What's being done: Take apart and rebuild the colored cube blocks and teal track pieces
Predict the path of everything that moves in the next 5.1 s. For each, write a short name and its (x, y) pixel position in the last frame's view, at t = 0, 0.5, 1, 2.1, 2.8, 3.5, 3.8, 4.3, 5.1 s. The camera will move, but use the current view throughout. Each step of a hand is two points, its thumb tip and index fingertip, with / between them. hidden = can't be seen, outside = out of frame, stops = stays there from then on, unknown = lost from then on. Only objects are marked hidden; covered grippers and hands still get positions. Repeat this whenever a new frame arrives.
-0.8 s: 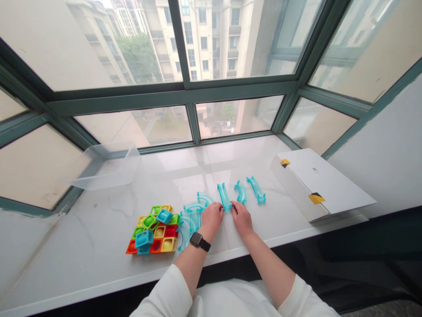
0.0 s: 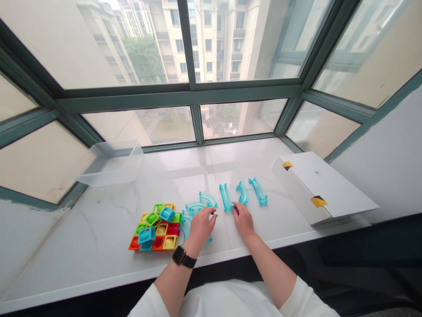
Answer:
straight teal track piece: hidden (205, 225) (205, 225) (213, 232) (216, 228) (211, 222) (209, 222) (219, 230) (225, 230)
left hand: (215, 215)/(216, 213) (193, 236)/(196, 234) (198, 242)/(200, 230) (198, 243)/(202, 231) (201, 242)/(205, 236) (213, 235)/(218, 234) (212, 235)/(214, 239) (215, 239)/(214, 243) (219, 249)/(224, 241)
right hand: (235, 209)/(231, 203) (235, 209)/(232, 204) (221, 235)/(216, 227) (226, 235)/(221, 237) (227, 230)/(222, 231) (218, 238)/(218, 222) (217, 242)/(215, 225) (220, 224)/(221, 232) (227, 215)/(224, 222)

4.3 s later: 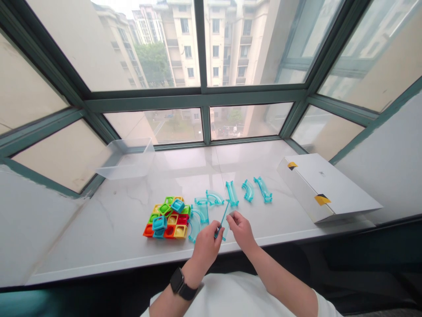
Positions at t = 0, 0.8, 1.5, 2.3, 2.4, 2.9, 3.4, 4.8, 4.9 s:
straight teal track piece: (227, 219) (232, 221) (224, 207) (232, 191) stops
left hand: (222, 228)/(222, 232) (226, 237)/(231, 231) (228, 221)/(228, 218) (230, 204)/(232, 202) stops
right hand: (228, 215)/(228, 223) (233, 207)/(231, 214) (231, 222)/(227, 217) (240, 202)/(236, 198) stops

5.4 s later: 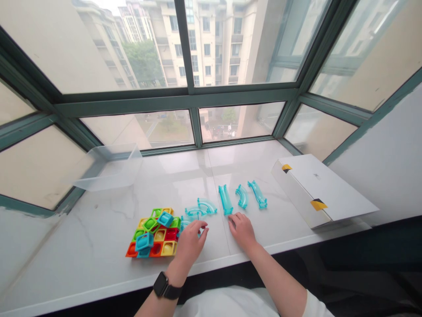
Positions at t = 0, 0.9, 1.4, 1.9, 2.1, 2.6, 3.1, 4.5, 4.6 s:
straight teal track piece: (193, 230) (193, 230) (196, 237) (203, 240) (205, 241) (210, 243) (214, 247) (206, 239) (206, 239)
left hand: (206, 228)/(207, 228) (192, 250)/(196, 238) (195, 251)/(196, 235) (197, 247)/(197, 233) (196, 247)/(197, 233) (197, 244)/(200, 228) (199, 243)/(201, 228) (211, 250)/(211, 250) (211, 250)/(211, 251)
right hand: (231, 221)/(228, 219) (207, 250)/(202, 237) (212, 248)/(205, 245) (215, 249)/(212, 246) (216, 249)/(214, 245) (221, 248)/(217, 244) (227, 250)/(223, 249) (216, 252)/(214, 237) (216, 252)/(214, 238)

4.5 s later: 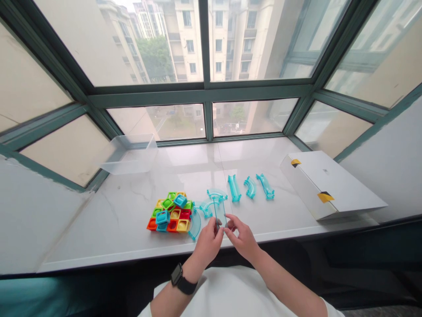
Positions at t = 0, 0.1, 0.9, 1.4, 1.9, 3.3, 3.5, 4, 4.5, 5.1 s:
straight teal track piece: (220, 212) (220, 212) (237, 217) (237, 215) (235, 193) (234, 186) stops
left hand: (222, 228)/(221, 228) (221, 228)/(221, 229) (226, 233)/(229, 226) (231, 227)/(232, 227) (232, 208)/(232, 208) (232, 197)/(234, 195) (232, 197)/(234, 196) (232, 197)/(233, 196) (209, 211)/(212, 211) (197, 234)/(199, 228)
right hand: (226, 228)/(225, 217) (226, 229)/(225, 218) (240, 210)/(237, 219) (239, 213)/(238, 205) (240, 210)/(236, 205) (243, 194)/(239, 193) (243, 194)/(239, 193) (243, 195)/(238, 193) (243, 212)/(239, 206) (230, 225)/(225, 219)

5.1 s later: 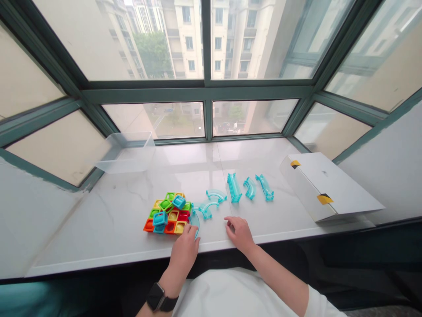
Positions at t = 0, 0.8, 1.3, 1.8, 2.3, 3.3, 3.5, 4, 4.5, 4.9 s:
curved teal track piece: (195, 221) (193, 222) (194, 227) (186, 223) (207, 217) (224, 215) (225, 216) (224, 217) (233, 223) (234, 215)
left hand: (196, 236)/(197, 230) (194, 230)/(193, 233) (198, 230)/(191, 234) (184, 226)/(182, 226) (199, 221)/(202, 215) (222, 226)/(223, 222) (222, 225)/(223, 225) (222, 225)/(219, 233) (226, 229)/(228, 234) (231, 218)/(233, 216)
right hand: (229, 226)/(224, 220) (229, 226)/(224, 224) (217, 231)/(211, 218) (212, 233)/(205, 219) (219, 226)/(216, 213) (227, 217)/(234, 226) (226, 219)/(235, 227) (228, 220)/(237, 230) (234, 212)/(239, 228) (238, 223)/(239, 207)

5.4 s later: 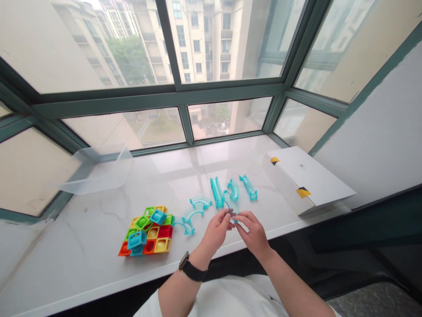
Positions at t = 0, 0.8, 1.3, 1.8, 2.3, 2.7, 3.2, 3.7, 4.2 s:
curved teal track piece: (231, 209) (234, 190) stops
left hand: (232, 213)/(233, 210) (231, 228)/(237, 223) (230, 229)/(236, 224) (230, 228)/(237, 223) (230, 228)/(237, 223) (230, 228)/(237, 223) (230, 228)/(237, 223) (230, 228)/(237, 222) (186, 238)/(188, 229)
right hand: (239, 222)/(232, 219) (243, 198)/(239, 197) (240, 197)/(235, 195) (239, 197)/(235, 196) (239, 197)/(235, 195) (239, 198)/(235, 195) (240, 200)/(236, 195) (238, 214)/(235, 211) (236, 217)/(231, 217)

